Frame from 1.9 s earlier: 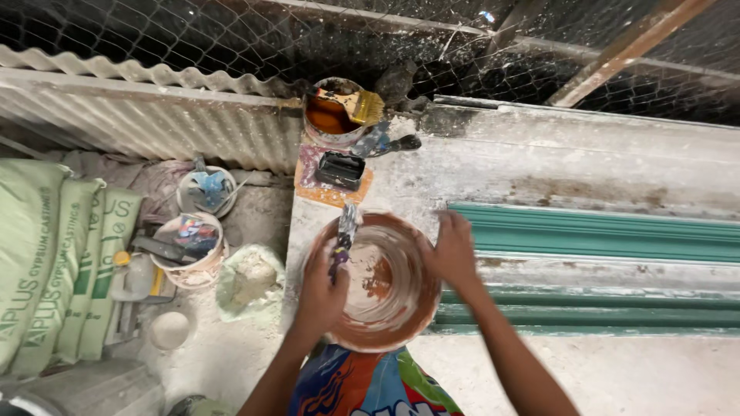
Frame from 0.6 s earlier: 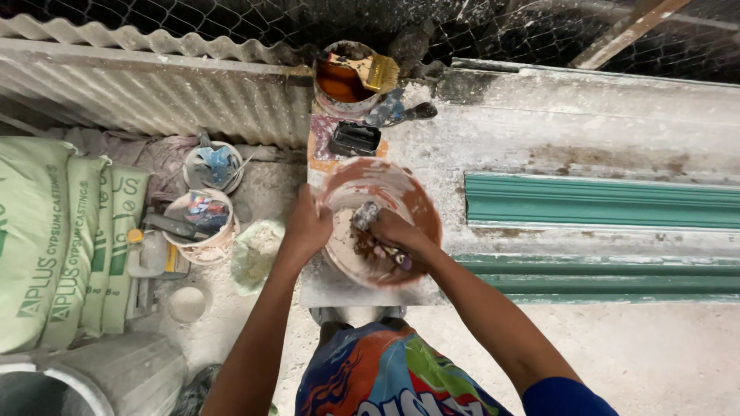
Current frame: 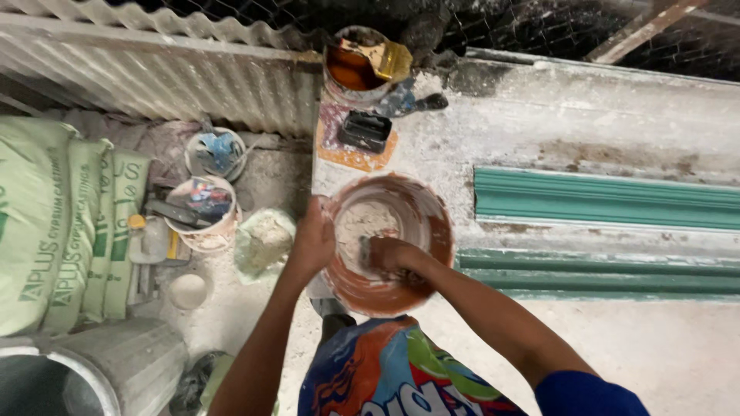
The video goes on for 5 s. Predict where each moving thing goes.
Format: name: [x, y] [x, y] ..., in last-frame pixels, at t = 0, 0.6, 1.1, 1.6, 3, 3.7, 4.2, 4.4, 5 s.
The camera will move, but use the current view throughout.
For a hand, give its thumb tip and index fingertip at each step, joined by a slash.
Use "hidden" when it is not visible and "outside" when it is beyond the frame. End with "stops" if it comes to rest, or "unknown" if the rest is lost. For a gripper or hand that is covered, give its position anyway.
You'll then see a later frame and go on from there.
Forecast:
orange plastic bucket: [386, 243] [383, 250] [384, 266] [388, 274] [401, 278] [399, 276] [394, 274] [397, 276] [426, 280]
purple-handled scraper: [382, 257] [393, 242] [380, 272] [386, 274] [424, 238] [431, 235] [421, 233] [382, 283] [408, 289]
left hand: [326, 218]/[322, 198] [328, 232]/[325, 222] [319, 252]/[314, 237] [323, 259]/[318, 246] [350, 296]/[347, 255] [360, 289]/[355, 251] [347, 268]/[352, 226] [354, 274]/[356, 225] [393, 282]/[413, 231]
right hand: [376, 263]/[381, 255] [379, 230]/[382, 231] [358, 273]/[372, 255] [352, 288]/[354, 268] [422, 247]/[405, 223] [419, 260]/[422, 229] [409, 250]/[414, 225] [373, 284]/[383, 278] [402, 287]/[413, 263]

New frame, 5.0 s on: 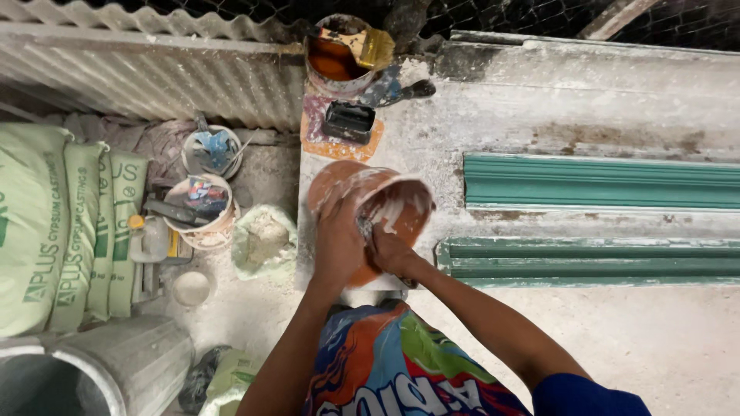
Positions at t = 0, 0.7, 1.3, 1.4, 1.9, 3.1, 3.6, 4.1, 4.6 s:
orange plastic bucket: [369, 220] [352, 214] [346, 208] [347, 210] [341, 207] [367, 191] [311, 206] [339, 208] [349, 195]
purple-handled scraper: [377, 243] [375, 206] [404, 205] [382, 234] [378, 231] [430, 177] [382, 190] [398, 201] [390, 217]
left hand: [347, 222]/[358, 186] [307, 207]/[316, 162] [293, 200]/[302, 152] [299, 199]/[306, 151] [305, 195]/[307, 151] [380, 171]/[398, 128] [352, 183]/[355, 151] [361, 216]/[377, 181] [388, 191]/[387, 160]
right hand: [371, 241]/[381, 223] [372, 215]/[385, 201] [397, 210]/[399, 195] [383, 240]/[377, 212] [386, 233]/[386, 223] [435, 191]/[428, 164] [388, 198]/[382, 180] [401, 201]/[388, 182] [387, 217]/[383, 206]

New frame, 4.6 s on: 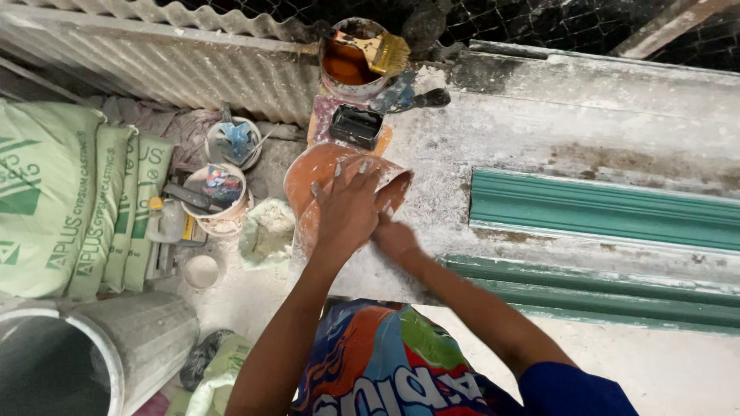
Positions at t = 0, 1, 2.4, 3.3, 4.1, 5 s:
orange plastic bucket: [343, 199] [344, 200] [350, 212] [358, 227] [369, 220] [384, 233]
purple-handled scraper: [385, 221] [377, 226] [394, 187] [357, 235] [370, 230] [379, 236]
left hand: [377, 198]/[379, 171] [369, 183]/[378, 155] [323, 189]/[328, 158] [302, 244]/[288, 212] [376, 242]/[373, 229] [386, 255]/[385, 252]
right hand: [382, 220]/[380, 211] [374, 217]/[370, 204] [396, 202]/[390, 178] [359, 223]/[357, 191] [447, 279]/[446, 265] [452, 272]/[451, 266]

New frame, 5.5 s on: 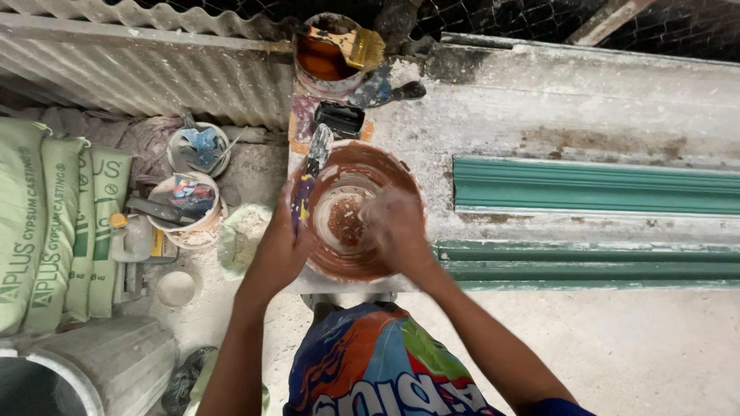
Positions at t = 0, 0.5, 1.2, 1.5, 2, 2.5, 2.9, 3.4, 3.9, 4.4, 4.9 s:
orange plastic bucket: [356, 211] [348, 213] [314, 222] [302, 220] [289, 223] [283, 219] [276, 217] stops
purple-handled scraper: [309, 179] [314, 228] [282, 210] [267, 201] [242, 187] hidden hidden hidden [231, 187] [236, 197] [228, 209]
left hand: [305, 223]/[286, 179] [312, 243]/[307, 226] [294, 207]/[289, 208] [277, 202]/[278, 204] [242, 197]/[240, 201] [240, 186]/[237, 185] [232, 179]/[235, 175] [225, 168]/[226, 169] [214, 196]/[215, 191] [213, 214]/[213, 211] [212, 224]/[216, 220]
right hand: [370, 220]/[362, 200] [374, 170]/[365, 150] [263, 166]/[269, 158] [249, 160]/[262, 145] [237, 172]/[237, 152] [221, 146]/[242, 149] [214, 141]/[228, 149] [209, 133]/[219, 138] [219, 126]/[238, 129] [239, 131]/[253, 121] [240, 135]/[260, 132]

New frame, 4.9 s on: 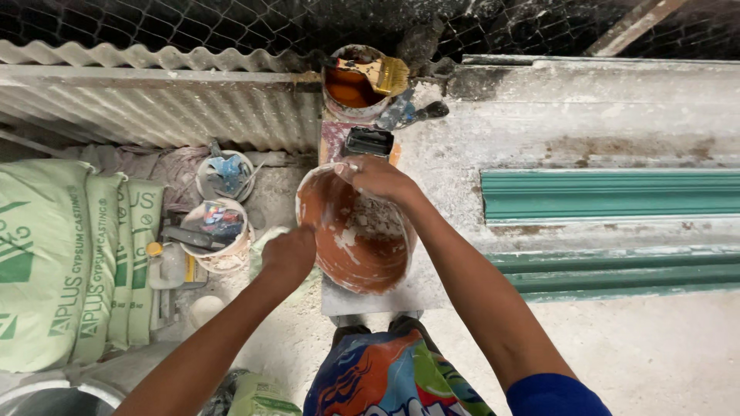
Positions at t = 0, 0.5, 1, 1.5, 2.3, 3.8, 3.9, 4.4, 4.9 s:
orange plastic bucket: [356, 228] [354, 231] [349, 236] [354, 238] [363, 231] [384, 230] [386, 227] [387, 240] [388, 248]
purple-handled scraper: [316, 225] [307, 226] [334, 265] [343, 277] [320, 181] [408, 270] [405, 261] [412, 265] [403, 272]
left hand: [306, 238]/[306, 235] [301, 244]/[300, 235] [323, 270]/[328, 270] [337, 291]/[336, 279] [303, 192]/[290, 187] [429, 234]/[416, 237] [428, 227]/[419, 230] [434, 241]/[423, 239] [431, 256]/[423, 235]
right hand: [334, 169]/[341, 165] [335, 174]/[344, 161] [328, 176]/[336, 166] [329, 180]/[338, 165] [344, 156]/[345, 177] [408, 195]/[401, 176] [413, 190]/[407, 174] [396, 204]/[386, 181] [393, 212]/[380, 193]

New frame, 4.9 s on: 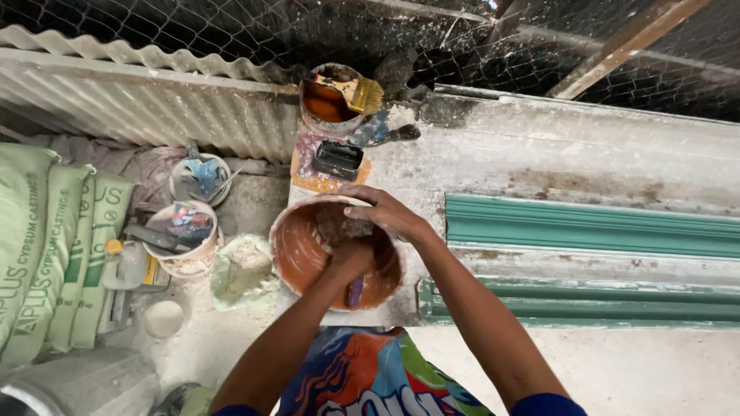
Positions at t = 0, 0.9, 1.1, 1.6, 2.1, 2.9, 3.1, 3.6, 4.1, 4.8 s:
orange plastic bucket: [336, 251] [338, 261] [337, 263] [346, 261] [348, 262] [348, 262] [346, 265] [344, 267] stops
purple-handled scraper: [356, 280] [365, 283] [349, 290] [350, 303] [388, 312] [357, 316] [366, 316] [358, 313] [332, 317] [341, 307]
left hand: [386, 265]/[380, 244] [391, 260]/[378, 260] [385, 263]/[369, 267] [377, 266]/[364, 276] [389, 273]/[384, 280] [383, 286]/[377, 288] [382, 288]/[374, 296] [373, 288]/[365, 289] [360, 297]/[353, 300] [355, 278]/[352, 276]
right hand: [344, 214]/[334, 195] [335, 224]/[326, 203] [335, 228]/[327, 204] [348, 221]/[336, 200] [351, 223]/[342, 201] [359, 222]/[354, 201] [356, 222]/[348, 200] [350, 227]/[342, 206] [348, 225]/[342, 206] [334, 224]/[328, 203]

